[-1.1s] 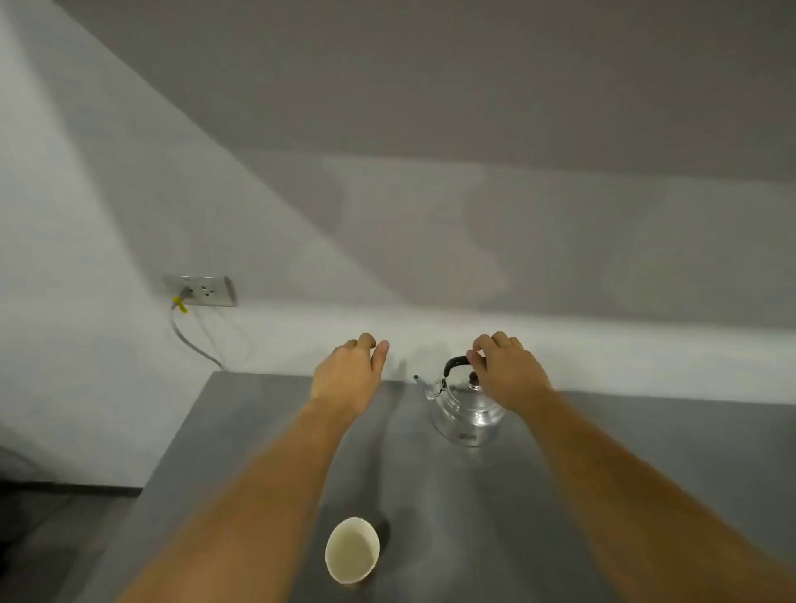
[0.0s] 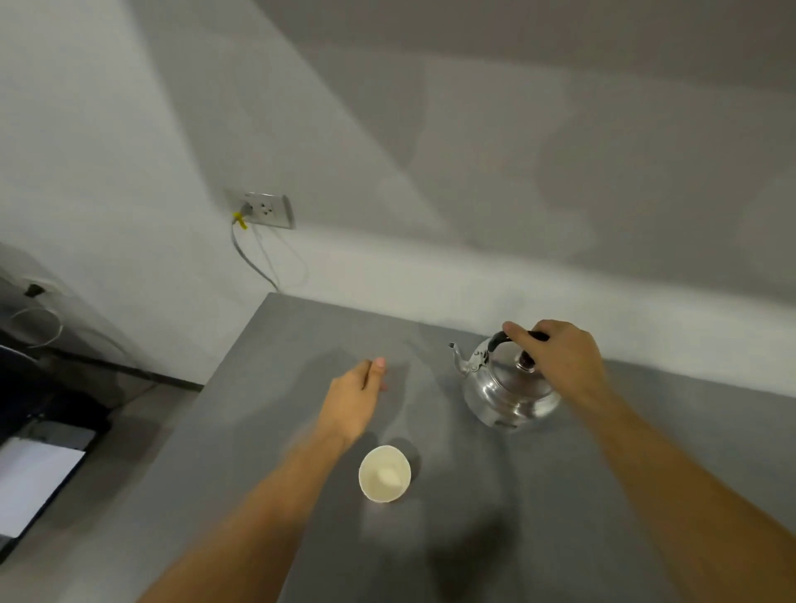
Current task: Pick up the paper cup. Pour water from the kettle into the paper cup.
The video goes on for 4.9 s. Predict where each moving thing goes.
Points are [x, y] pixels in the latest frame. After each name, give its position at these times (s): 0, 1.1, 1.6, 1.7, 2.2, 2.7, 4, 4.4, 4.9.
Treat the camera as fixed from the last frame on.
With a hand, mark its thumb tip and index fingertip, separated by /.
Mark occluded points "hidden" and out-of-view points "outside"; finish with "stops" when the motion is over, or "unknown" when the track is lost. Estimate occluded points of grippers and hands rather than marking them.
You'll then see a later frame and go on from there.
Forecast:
silver kettle with black handle: [509, 384] [467, 452] [468, 431] [468, 432] [471, 431] [473, 433] [477, 429] stops
left hand: [378, 360]/[385, 376] [409, 501]/[392, 453] [408, 500]/[390, 456] stops
right hand: [510, 324]/[529, 355] [423, 431]/[469, 444] [398, 438]/[441, 434] [396, 438]/[441, 434] [397, 442]/[440, 436] [396, 442]/[439, 437] [390, 445]/[434, 436] stops

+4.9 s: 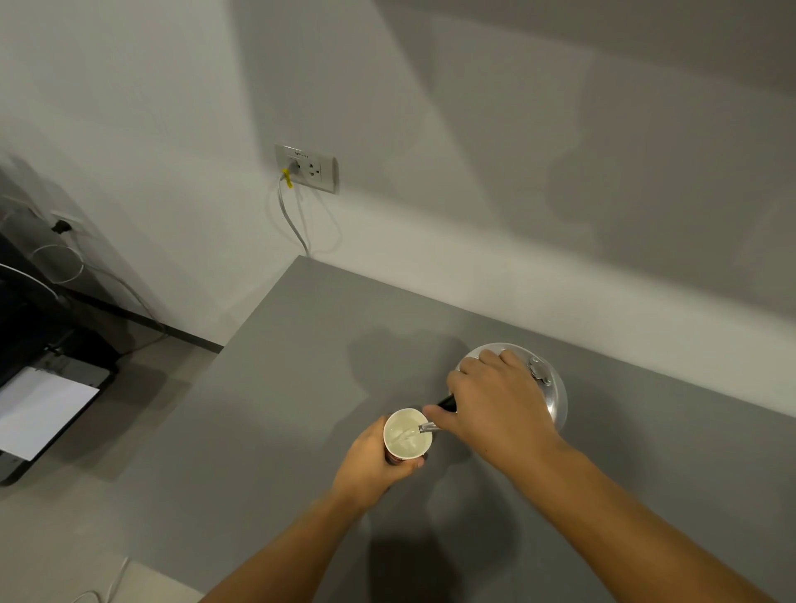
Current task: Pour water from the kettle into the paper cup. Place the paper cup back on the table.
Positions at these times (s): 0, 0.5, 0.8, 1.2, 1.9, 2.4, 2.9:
silver kettle with black handle: [509, 398] [510, 399] [507, 413] [501, 467] [521, 466] [557, 399] [556, 347]
left hand: [423, 464]/[412, 424] [424, 463]/[413, 424] [424, 463]/[412, 425] [423, 464]/[409, 432] [413, 418]/[411, 422] [412, 342]/[405, 368] [430, 320]/[423, 344]
right hand: [422, 402]/[462, 398] [424, 403]/[462, 398] [443, 397]/[477, 410] [495, 402]/[513, 437] [542, 401]/[558, 443] [585, 331]/[590, 377] [574, 291]/[577, 320]

